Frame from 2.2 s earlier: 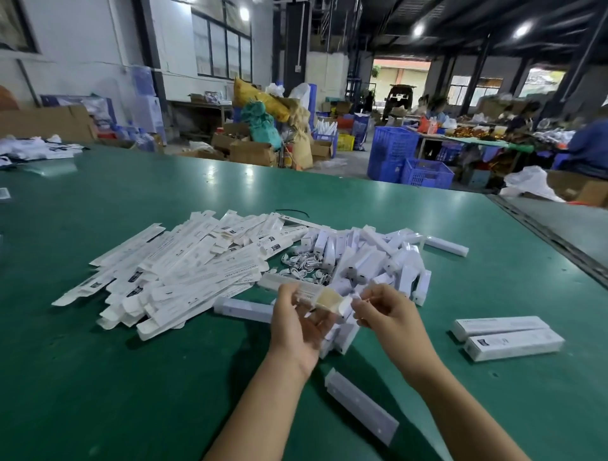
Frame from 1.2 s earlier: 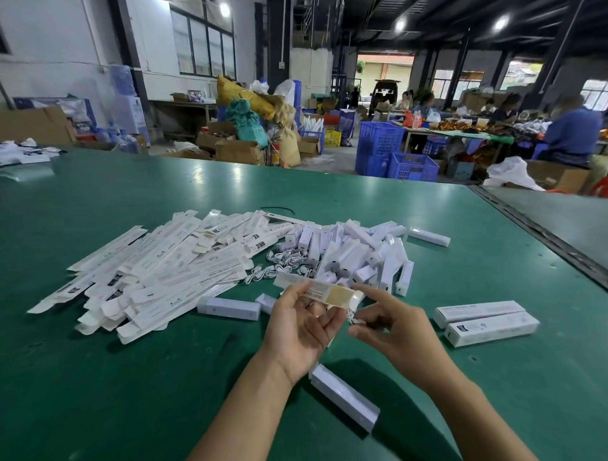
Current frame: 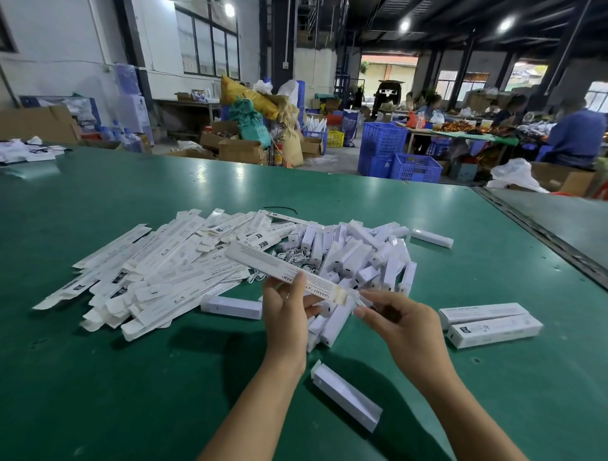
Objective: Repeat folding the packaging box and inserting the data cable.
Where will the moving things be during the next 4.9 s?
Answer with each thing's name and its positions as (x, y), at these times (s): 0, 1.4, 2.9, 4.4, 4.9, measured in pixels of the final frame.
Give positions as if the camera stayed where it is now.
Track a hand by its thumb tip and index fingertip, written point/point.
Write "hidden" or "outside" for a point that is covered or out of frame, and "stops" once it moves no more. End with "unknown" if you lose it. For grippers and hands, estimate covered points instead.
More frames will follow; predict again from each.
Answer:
white packaging box: (285, 272) (308, 276) (341, 282) (345, 285) (360, 268)
left hand: (296, 273)/(293, 267) (321, 279)/(320, 279) (345, 291)/(355, 276) (350, 301)/(362, 291) (355, 293)/(366, 280)
right hand: (358, 312)/(359, 296) (349, 318)/(362, 311) (354, 313)/(360, 295) (358, 315)/(357, 310) (367, 305)/(366, 288)

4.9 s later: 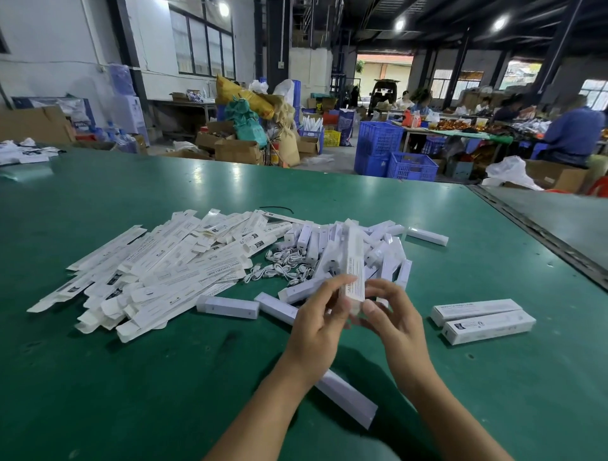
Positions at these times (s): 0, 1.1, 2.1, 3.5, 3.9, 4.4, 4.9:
white packaging box: (353, 266) (439, 291) stops
white packaging box: hidden hidden (199, 264) (319, 306) (321, 314) (313, 288) (327, 282)
left hand: (350, 292)/(361, 278) (338, 298)/(337, 279) (216, 278)/(210, 253) (340, 281)/(329, 278) (302, 274)/(315, 270) (320, 281)/(285, 254) (355, 318)/(346, 278)
right hand: (362, 303)/(361, 286) (415, 303)/(416, 299) (375, 314)/(366, 311) (335, 328)/(328, 330) (337, 323)/(327, 319) (345, 308)/(336, 298) (353, 299)/(355, 291)

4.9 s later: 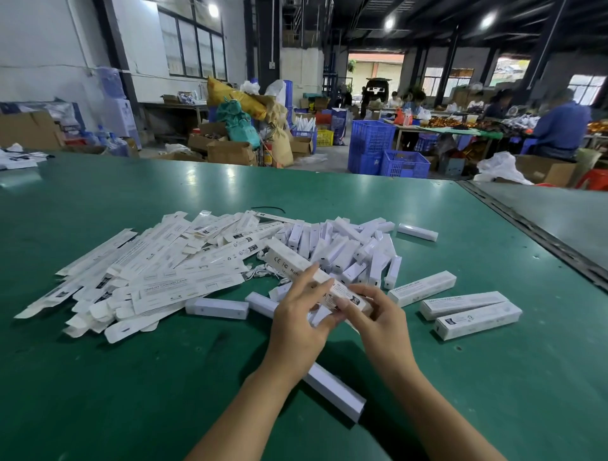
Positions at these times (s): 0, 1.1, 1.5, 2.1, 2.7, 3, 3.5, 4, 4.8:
white packaging box: (315, 279) (317, 278) (314, 274) (315, 279) (307, 276) (303, 279) (309, 277) (321, 279) (314, 280)
left hand: (343, 314)/(334, 275) (336, 316)/(333, 285) (334, 313)/(326, 296) (320, 297)/(325, 293) (326, 300)/(324, 286) (335, 310)/(327, 293) (337, 313)/(331, 301) (331, 299)/(335, 297) (337, 311)/(322, 284)
right hand: (341, 296)/(343, 287) (340, 308)/(335, 289) (341, 315)/(339, 315) (331, 315)/(332, 294) (342, 305)/(337, 294) (341, 308)/(334, 302) (341, 309)/(335, 305) (331, 313)/(332, 308) (332, 320)/(337, 316)

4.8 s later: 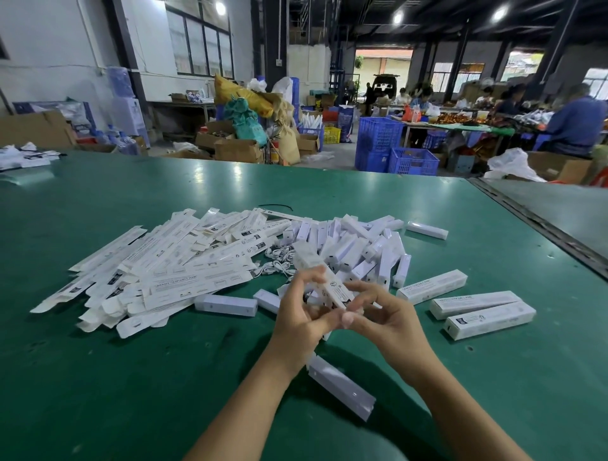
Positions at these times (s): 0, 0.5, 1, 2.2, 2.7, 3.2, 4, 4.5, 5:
white packaging box: (323, 278) (306, 279) (314, 282) (288, 264) (273, 268) (267, 267) (300, 281) (303, 283) (291, 279)
white light bar: hidden hidden hidden (339, 326) (340, 314) (351, 301) (374, 289) hidden hidden
left hand: (346, 309)/(331, 281) (328, 288)/(278, 256) (333, 287)/(296, 257) (275, 261)/(289, 261) (265, 264)/(270, 270) (266, 263)/(267, 272) (313, 287)/(304, 281) (320, 285)/(310, 281) (299, 275)/(295, 275)
right hand: (342, 318)/(347, 314) (333, 320)/(338, 292) (337, 319)/(338, 297) (328, 335)/(330, 314) (349, 321)/(343, 316) (358, 306)/(356, 306) (377, 288)/(389, 276) (381, 275)/(364, 269) (390, 267)/(370, 263)

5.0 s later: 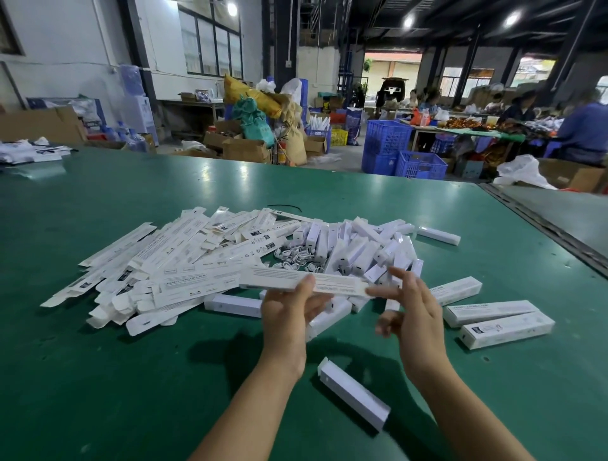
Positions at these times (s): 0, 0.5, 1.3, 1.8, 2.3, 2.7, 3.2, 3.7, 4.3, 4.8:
white packaging box: (304, 281) (241, 274) (249, 276) (273, 286) (281, 288) (274, 282) (291, 286) (298, 289) (298, 291) (307, 292)
coiled white data cable: hidden hidden (316, 267) (354, 313) (354, 311) (345, 314) (350, 314) hidden hidden hidden
left hand: (313, 277)/(307, 277) (233, 261)/(240, 261) (237, 261)/(250, 265) (266, 272)/(276, 281) (271, 275)/(283, 282) (272, 275)/(273, 273) (299, 288)/(293, 272) (308, 291)/(301, 279) (294, 288)/(279, 267) (307, 292)/(300, 263)
right hand: (407, 272)/(386, 268) (313, 266)/(297, 268) (315, 253)/(317, 244) (342, 332)/(345, 290) (338, 320)/(340, 307) (335, 326)/(341, 320) (341, 324)/(348, 310) (351, 319)/(360, 307) (329, 338)/(330, 329) (326, 333)/(337, 333)

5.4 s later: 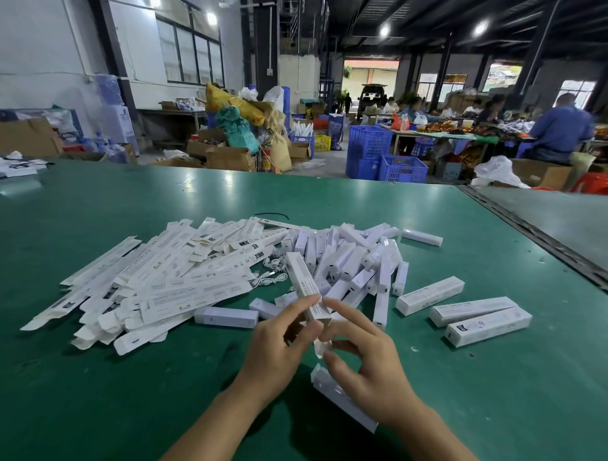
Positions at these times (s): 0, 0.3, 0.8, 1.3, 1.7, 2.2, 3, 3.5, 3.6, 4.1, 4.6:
white packaging box: (307, 288) (308, 287) (315, 293) (315, 297) (316, 298) (326, 292) (444, 297) (445, 302) stops
flat white packaging box: (165, 325) (165, 325) (165, 325) (165, 325) (165, 325) (165, 325) (165, 325) (165, 325) (165, 325) (181, 324) (190, 325)
left hand: (322, 324)/(322, 291) (319, 316)/(320, 289) (315, 318)/(330, 297) (323, 335)/(327, 297) (327, 331)/(332, 303) (324, 322)/(335, 308) (310, 323)/(313, 286) (292, 319)/(294, 298) (272, 311)/(268, 290) (213, 301)/(200, 289) (224, 300)/(205, 298)
right hand: (325, 348)/(319, 343) (322, 349)/(316, 333) (325, 337)/(318, 327) (331, 331)/(331, 322) (330, 330)/(329, 327) (326, 327)/(339, 315) (421, 302)/(415, 301) (389, 309)/(381, 306) (385, 309)/(380, 307) (377, 311)/(371, 310) (327, 400)/(304, 371)

